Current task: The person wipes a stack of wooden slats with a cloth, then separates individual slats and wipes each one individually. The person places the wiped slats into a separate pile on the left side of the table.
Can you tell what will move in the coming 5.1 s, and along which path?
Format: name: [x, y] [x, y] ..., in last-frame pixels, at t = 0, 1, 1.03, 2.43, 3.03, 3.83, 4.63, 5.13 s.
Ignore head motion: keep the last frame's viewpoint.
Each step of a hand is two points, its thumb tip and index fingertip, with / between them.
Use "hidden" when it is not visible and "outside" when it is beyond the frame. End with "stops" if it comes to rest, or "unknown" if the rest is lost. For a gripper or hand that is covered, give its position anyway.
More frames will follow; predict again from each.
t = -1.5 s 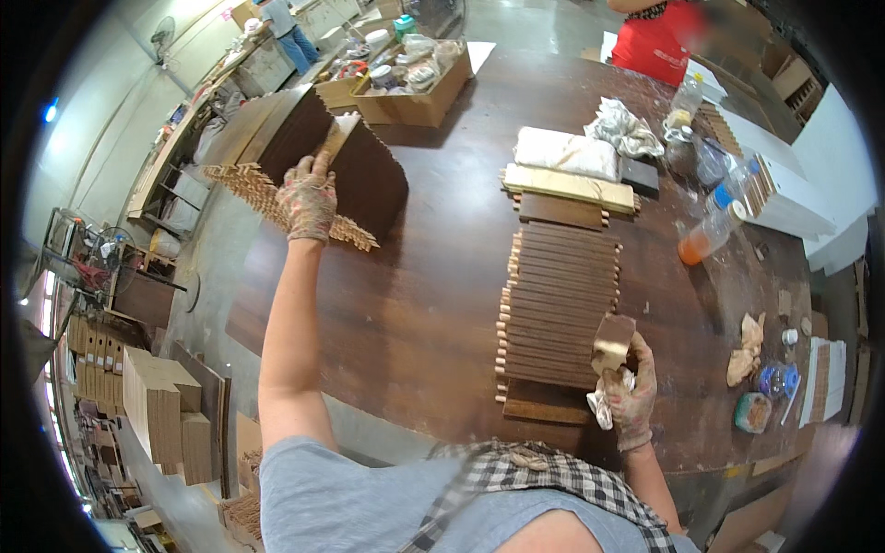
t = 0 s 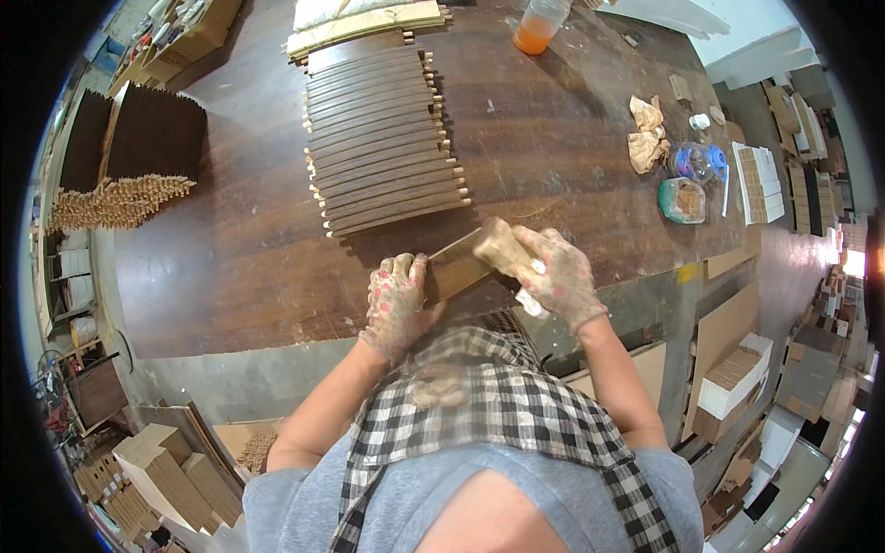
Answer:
brown wooden slat with dowels: [445, 274] [473, 266] [476, 264] [449, 261] [444, 262] [441, 244] [379, 205] [398, 235]
worn brown and yellow sanding sponge: [503, 249] [430, 242] [416, 246] [496, 197] [543, 178] [432, 132] [522, 235] [510, 275]
crumpled white cloth: [532, 293] [476, 299] [468, 306] [540, 275] [561, 251] [468, 211] [560, 305] [561, 335]
left hand: [436, 302]/[423, 254] [468, 297]/[469, 253] [469, 299]/[472, 252] [430, 258]/[458, 224] [410, 245]/[458, 235] [398, 201]/[457, 199] [347, 186]/[402, 175] [368, 190]/[403, 152]
right hand: [514, 269]/[519, 230] [444, 268]/[460, 212] [442, 263]/[453, 207] [516, 234]/[531, 178] [548, 203]/[566, 160] [454, 180]/[477, 111] [544, 276]/[554, 222] [536, 302]/[537, 254]

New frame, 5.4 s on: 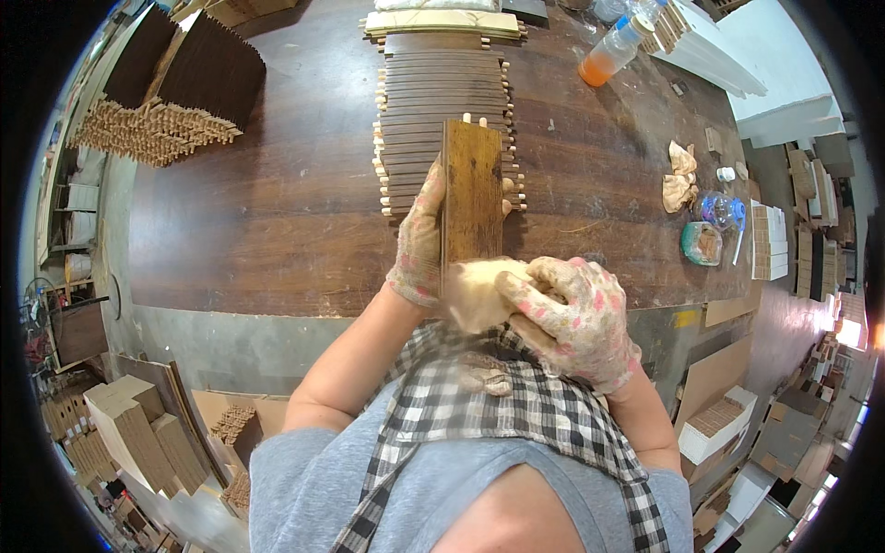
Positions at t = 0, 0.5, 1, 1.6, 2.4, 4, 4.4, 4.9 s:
brown wooden slat with dowels: [472, 207] [461, 212] [453, 237] [452, 224] [453, 227] [163, 52] stops
brown wooden slat with dowels: hidden hidden hidden hidden hidden [450, 212] [451, 242] [464, 250]
worn brown and yellow sanding sponge: [487, 292] [555, 251] [503, 178] [503, 159] [448, 97] [595, 177] [596, 207] [572, 219]
crumpled white cloth: [598, 331] [592, 318] [571, 238] [560, 219] [476, 172] [583, 249] [585, 275] [603, 280]
left hand: [430, 165]/[473, 151] [415, 174]/[492, 170] [420, 202]/[472, 212] [418, 184]/[475, 201] [416, 189]/[470, 189] [441, 244]/[459, 200] [462, 273]/[470, 226] [473, 279]/[457, 218]
right hand: [527, 320]/[521, 285] [566, 281]/[575, 238] [532, 204]/[528, 152] [538, 184]/[539, 136] [455, 143]/[486, 87] [583, 210]/[625, 170] [585, 237]/[621, 201] [585, 251]/[599, 210]

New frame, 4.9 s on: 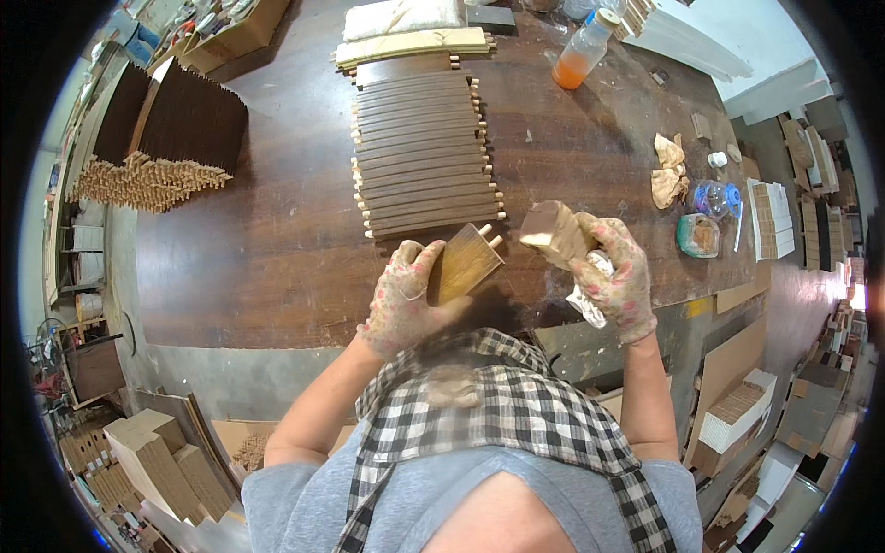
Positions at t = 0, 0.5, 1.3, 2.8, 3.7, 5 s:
brown wooden slat with dowels: [451, 274] [447, 271] [414, 229] [397, 215] [395, 215] [437, 247]
worn brown and yellow sanding sponge: [555, 232] [497, 232] [556, 218] [451, 247] [457, 265] [526, 78]
crumpled white cloth: [590, 292] [574, 267] [607, 270] [517, 293] [521, 307] [512, 150]
left hand: [463, 301]/[441, 243] [448, 307]/[438, 235] [429, 264]/[397, 200] [352, 185]/[409, 175] [351, 190]/[409, 176] [404, 209]/[459, 208]
right hand: [571, 264]/[581, 221] [534, 233]/[512, 202] [581, 242]/[559, 211] [481, 270]/[475, 213] [490, 285]/[482, 232] [506, 109]/[535, 85]

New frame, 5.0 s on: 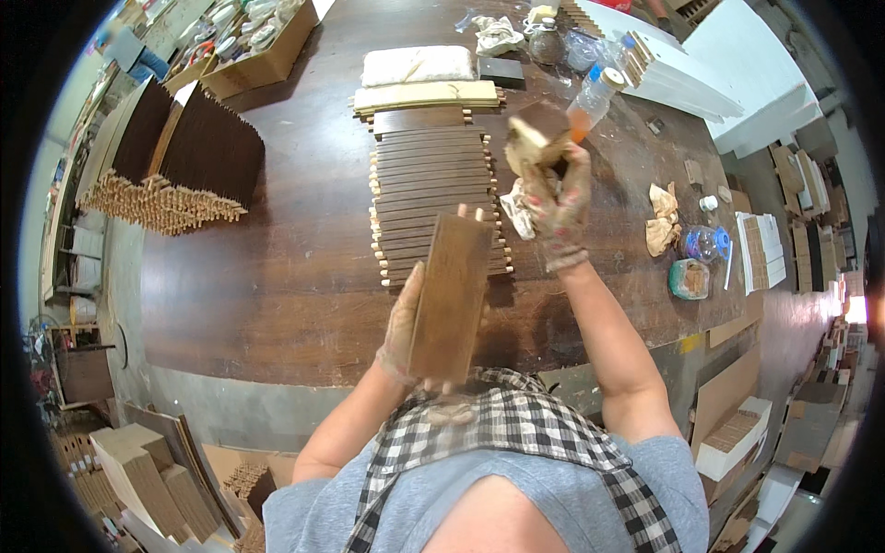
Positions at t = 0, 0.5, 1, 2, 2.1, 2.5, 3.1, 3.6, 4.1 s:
brown wooden slat with dowels: [451, 297] [431, 255] [474, 292] [426, 265] [425, 266] [414, 273] [432, 295] [459, 295] [462, 305]
worn brown and yellow sanding sponge: [536, 141] [463, 275] [449, 181] [469, 335] [464, 333] [506, 305] [443, 244] [421, 199] [471, 142]
crumpled white cloth: [521, 209] [455, 341] [462, 256] [538, 387] [538, 386] [559, 354] [500, 311] [453, 259] [480, 210]
left hand: [421, 261]/[471, 261] [400, 213]/[446, 208] [442, 240]/[485, 220] [377, 225]/[419, 212] [374, 224]/[416, 211] [370, 235]/[407, 214] [462, 296]/[448, 238] [461, 302]/[467, 249] [459, 303]/[477, 259]
right hand: [518, 170]/[544, 147] [432, 318]/[446, 268] [440, 217]/[476, 171] [504, 354]/[488, 307] [501, 349]/[487, 304] [534, 323]/[528, 280] [469, 276]/[475, 229] [429, 224]/[450, 191] [465, 164]/[497, 142]

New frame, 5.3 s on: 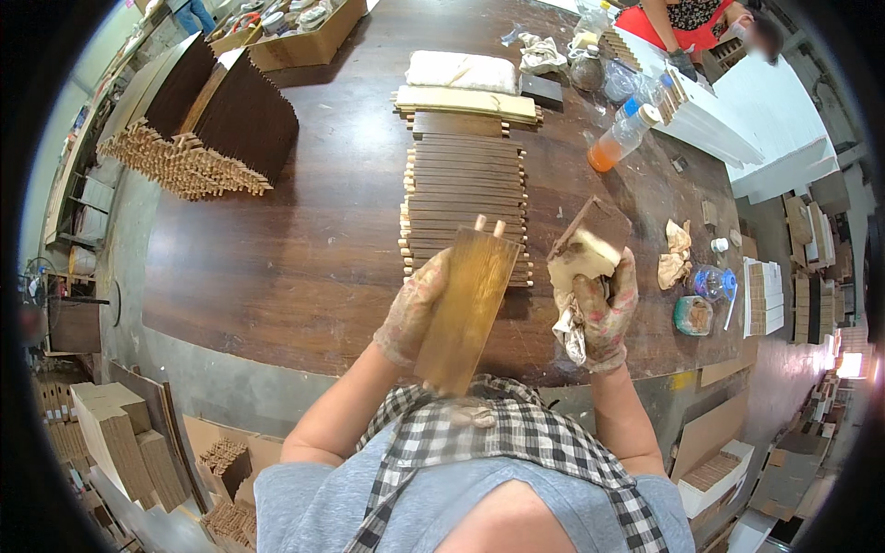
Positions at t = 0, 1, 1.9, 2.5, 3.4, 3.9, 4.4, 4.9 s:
brown wooden slat with dowels: [466, 311] [486, 322] [470, 295] [450, 274] [217, 70] [218, 78] [200, 88] [200, 88]
brown wooden slat with dowels: hidden hidden hidden hidden [469, 286] [469, 286] [469, 286] [468, 309]
worn brown and yellow sanding sponge: [589, 245] [466, 186] [439, 286] [407, 303] [544, 229] [546, 237] [611, 258] [617, 286]
crumpled white cloth: [571, 330] [492, 257] [466, 350] [442, 352] [533, 295] [534, 300] [594, 314] [611, 345]
left hand: [441, 254]/[481, 247] [498, 324]/[500, 285] [463, 278]/[473, 255] [430, 272]/[450, 252] [229, 87]/[217, 67] [220, 86]/[220, 68] [399, 221]/[406, 187] [460, 333]/[467, 300]
right hand: [572, 275]/[590, 238] [482, 216]/[494, 176] [448, 293]/[475, 250] [409, 333]/[430, 269] [525, 255]/[552, 225] [530, 263]/[555, 238] [614, 274]/[609, 256] [638, 304]/[603, 274]

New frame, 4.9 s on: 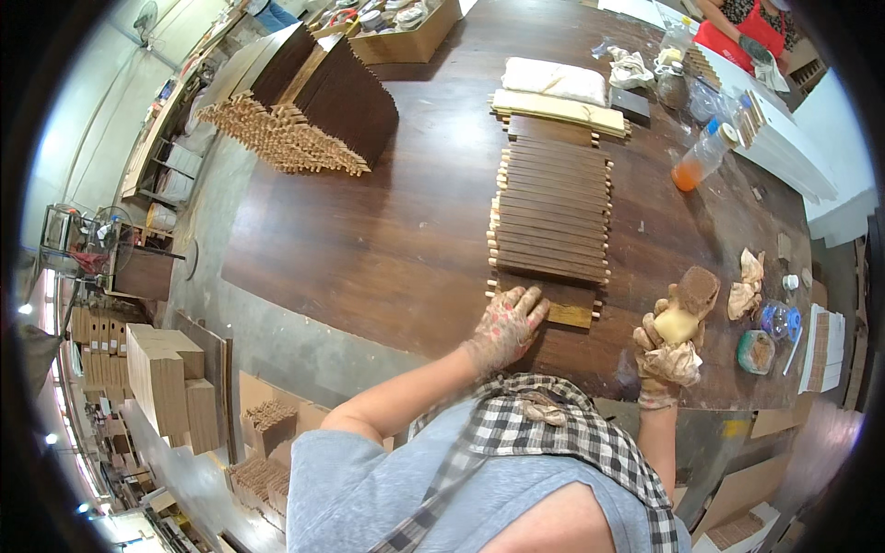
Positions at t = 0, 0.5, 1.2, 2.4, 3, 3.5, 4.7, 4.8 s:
brown wooden slat with dowels: [545, 308] [548, 314] [524, 312] [491, 239] [484, 248] [488, 249] [502, 275] [502, 275]
worn brown and yellow sanding sponge: [687, 304] [682, 331] [583, 302] [516, 302] [573, 263] [491, 307] [576, 228] [561, 233]
crumpled white cloth: [673, 364] [677, 379] [605, 361] [550, 375] [566, 342] [533, 370] [591, 297] [580, 299]
left hand: [533, 331]/[545, 300] [541, 339]/[539, 294] [509, 336]/[513, 286] [484, 224]/[492, 209] [473, 224]/[512, 219] [451, 214]/[509, 219] [463, 244]/[526, 268] [463, 240]/[525, 268]
right hand: [704, 326]/[675, 291] [694, 351]/[684, 320] [589, 331]/[605, 287] [542, 328]/[540, 283] [549, 302]/[584, 241] [513, 335]/[511, 282] [575, 256]/[597, 213] [570, 264]/[586, 219]

